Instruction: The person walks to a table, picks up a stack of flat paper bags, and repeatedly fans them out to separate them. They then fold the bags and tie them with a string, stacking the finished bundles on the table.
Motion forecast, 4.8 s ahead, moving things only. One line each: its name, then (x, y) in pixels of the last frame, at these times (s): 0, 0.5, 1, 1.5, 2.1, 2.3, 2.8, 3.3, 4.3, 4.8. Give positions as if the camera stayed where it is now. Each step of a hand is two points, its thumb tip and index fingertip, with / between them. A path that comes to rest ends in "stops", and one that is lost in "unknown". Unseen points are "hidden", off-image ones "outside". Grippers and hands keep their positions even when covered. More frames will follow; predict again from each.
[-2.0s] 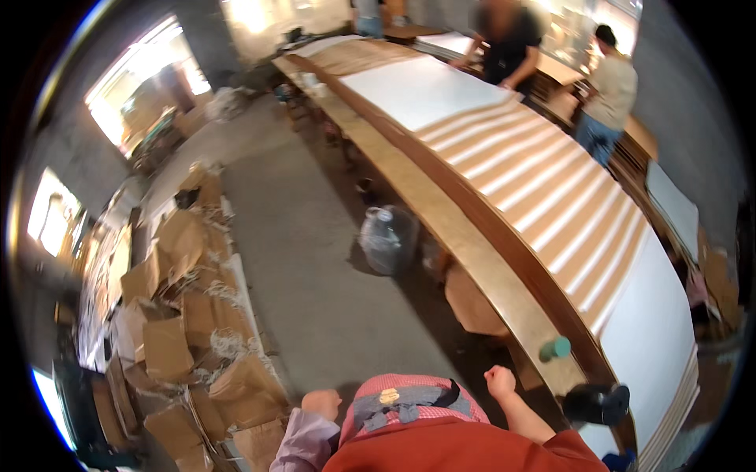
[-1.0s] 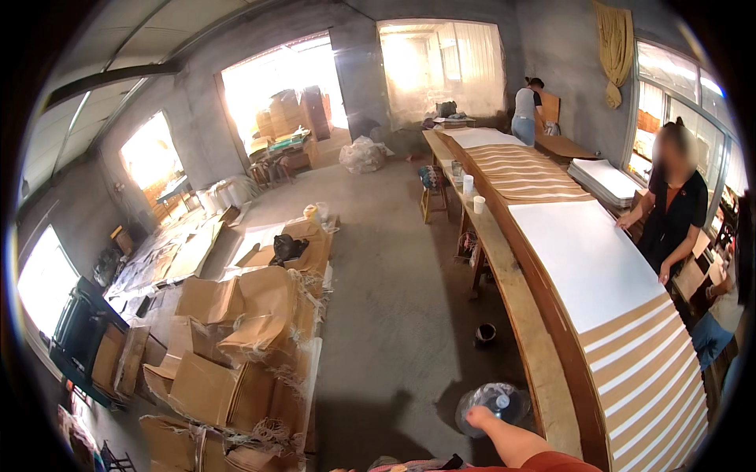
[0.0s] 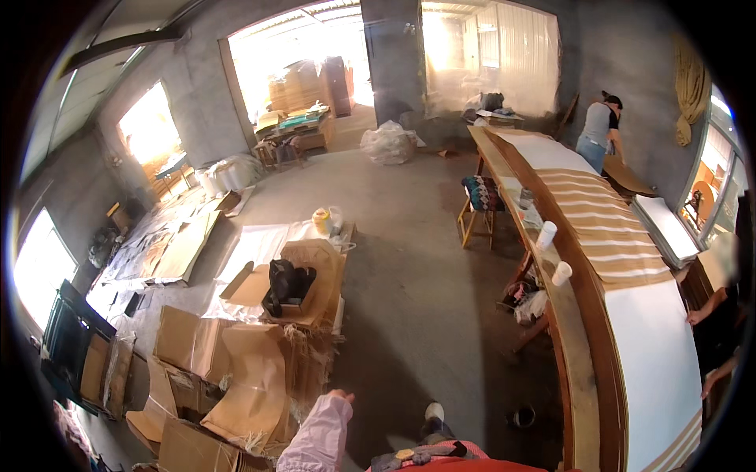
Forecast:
left hand: (353, 397)/(345, 400) (353, 401)/(347, 407) (346, 313)/(342, 316) (359, 268)/(355, 271) (358, 235)/(356, 238) (350, 214)/(347, 217) (345, 183)/(343, 186) (334, 177)/(333, 181) (314, 166)/(314, 169) (299, 162)/(298, 164)
right hand: (495, 469)/outside (469, 340)/(475, 344) (478, 319)/(478, 322) (469, 272)/(473, 275) (429, 210)/(431, 213) (439, 218)/(442, 221) (415, 182)/(420, 183) (376, 154)/(378, 154) (350, 141)/(351, 141) (332, 143)/(333, 144)

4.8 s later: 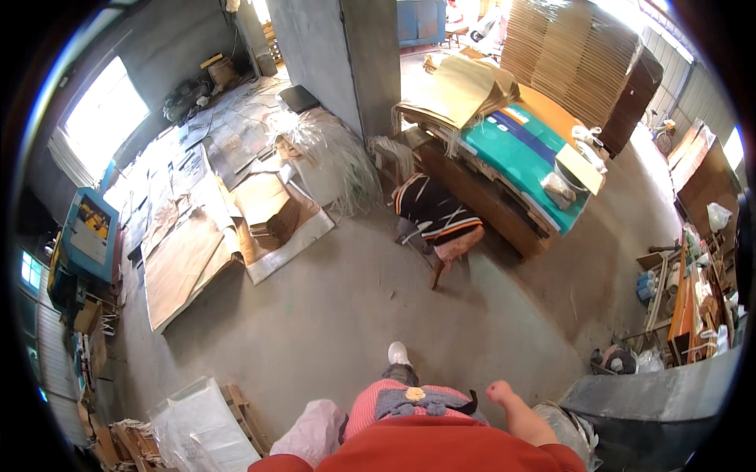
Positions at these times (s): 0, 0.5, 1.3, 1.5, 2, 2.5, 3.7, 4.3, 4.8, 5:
translucent plastic tying strip: hidden hidden hidden hidden hidden (319, 140) (302, 97) (348, 155) (424, 182) (446, 181)
left hand: (338, 413)/(335, 413) (320, 314)/(318, 312) (278, 305)/(277, 309) (252, 275)/(253, 281) (284, 282)/(283, 289) (288, 234)/(286, 241) (268, 113)/(276, 115) (335, 111)/(338, 113) (406, 99)/(411, 103) (427, 98)/(431, 102)
right hand: (487, 393)/(487, 397) (468, 353)/(474, 352) (363, 205)/(363, 206) (343, 186)/(343, 188) (324, 156)/(327, 156) (321, 145)/(323, 147) (273, 111)/(273, 114) (366, 191)/(366, 197) (447, 270)/(446, 274) (473, 273)/(471, 277)

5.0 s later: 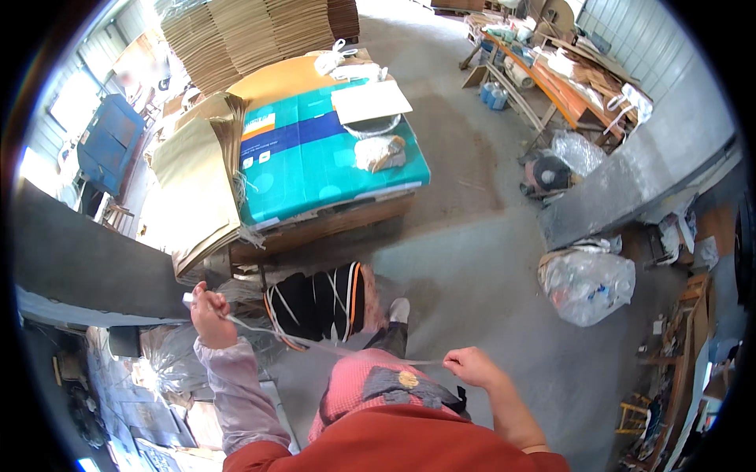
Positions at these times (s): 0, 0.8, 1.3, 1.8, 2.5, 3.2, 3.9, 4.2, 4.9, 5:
translucent plastic tying strip: (331, 349) (349, 198) (340, 143) (273, 161) (265, 191) (268, 129) (294, 110) (286, 110) (276, 112) (276, 112)
stack of brown paper bags: (193, 196) (193, 196) (193, 196) (193, 196) (193, 196) (193, 196) (193, 196) (193, 196) (203, 200) (208, 203)
left hand: (195, 287)/(202, 282) (176, 276)/(183, 273) (199, 219)/(199, 223) (177, 192)/(175, 199) (158, 195)/(157, 202) (178, 174)/(176, 178) (244, 161)/(240, 165) (255, 142)/(250, 147) (196, 260)/(179, 262) (190, 260)/(175, 265)
right hand: (446, 364)/(445, 364) (464, 179)/(464, 182) (458, 124)/(456, 127) (352, 149)/(354, 150) (308, 187)/(308, 191) (296, 124)/(294, 126) (365, 92)/(368, 95) (344, 90)/(344, 90) (238, 203)/(247, 196) (234, 208)/(247, 205)

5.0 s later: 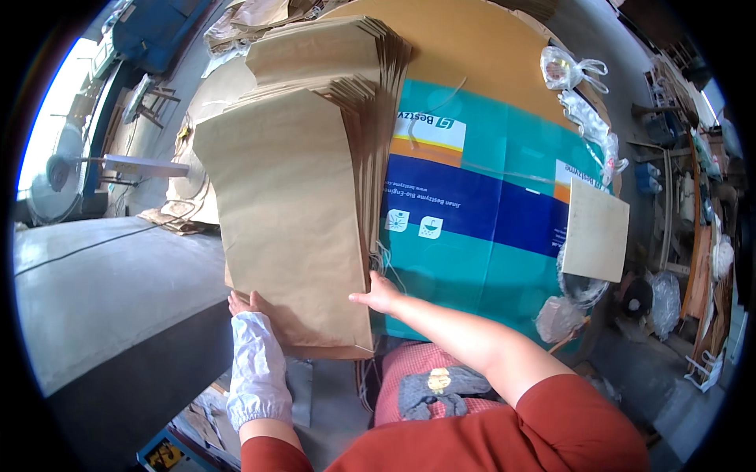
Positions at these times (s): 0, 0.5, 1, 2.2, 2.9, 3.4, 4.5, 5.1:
stack of brown paper bags: (292, 217) (289, 220) (340, 243) (385, 324) (373, 308) (390, 283) (364, 257) (372, 254)
left hand: (256, 293)/(231, 289) (226, 262)/(235, 275) (305, 319)/(321, 322) (306, 407)/(294, 401) (270, 381)/(260, 375) (339, 360)/(308, 350) (343, 350)/(312, 347) (345, 344)/(317, 344)
right hand: (352, 297)/(368, 276) (317, 269)/(324, 262) (306, 193)/(306, 154) (452, 335)/(452, 337) (464, 317)/(456, 321) (549, 329)/(580, 254) (531, 171)/(490, 174) (539, 191)/(495, 192)

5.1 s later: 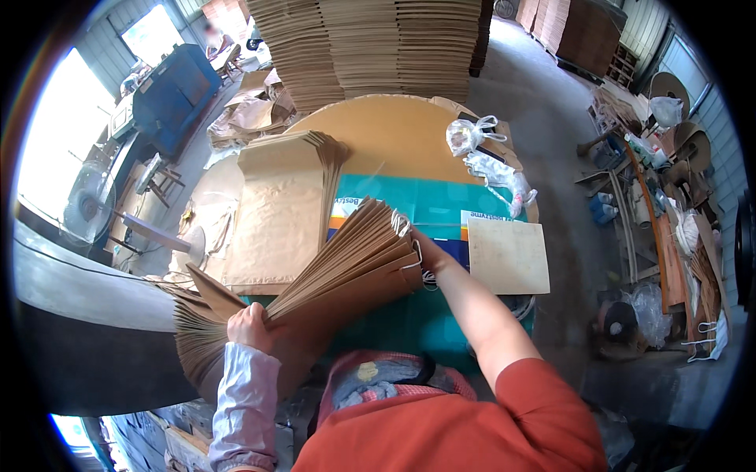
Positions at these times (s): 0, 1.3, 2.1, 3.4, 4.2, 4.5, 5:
stack of brown paper bags: (317, 289) (308, 296) (310, 298) (312, 289) (311, 294) (313, 294) (298, 345)
left hand: (282, 327)/(262, 317) (283, 326)/(264, 317) (278, 322)/(262, 316) (283, 323)/(262, 318) (288, 325)/(267, 321) (292, 324)/(270, 324) (282, 359)/(265, 347)
right hand: (403, 220)/(381, 230) (408, 291)/(417, 285) (403, 306)/(404, 295) (389, 248)/(402, 200) (353, 296)/(339, 236) (347, 285)/(322, 243) (323, 316)/(323, 317)

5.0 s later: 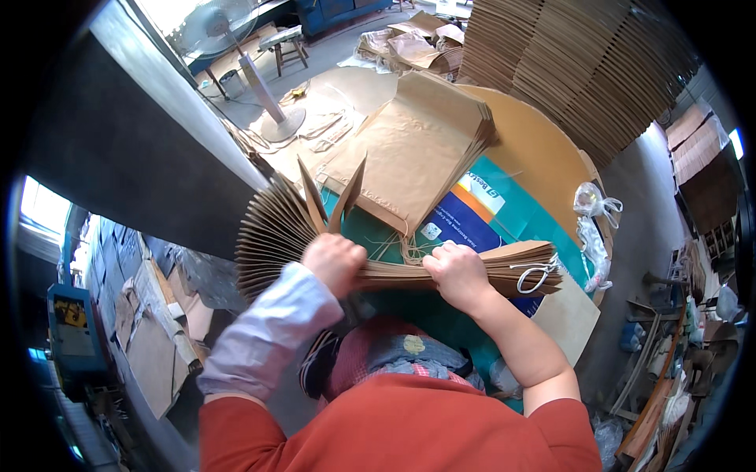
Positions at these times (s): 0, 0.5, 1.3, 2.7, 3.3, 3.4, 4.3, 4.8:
stack of brown paper bags: (390, 276) (373, 277) (424, 271) (378, 263) (377, 266) (374, 267) (374, 268) (360, 274)
left hand: (359, 278)/(352, 258) (299, 277)/(288, 263) (370, 278)/(367, 262) (363, 332)/(312, 288) (270, 254)/(291, 236) (286, 243)/(310, 228) (299, 357)/(307, 351) (312, 344)/(321, 339)
right hand: (435, 265)/(435, 267) (436, 267)/(435, 262) (513, 264)/(509, 255) (387, 278)/(388, 259) (402, 279)/(398, 262) (400, 280)/(395, 262) (393, 280)/(392, 263) (393, 280)/(393, 263)

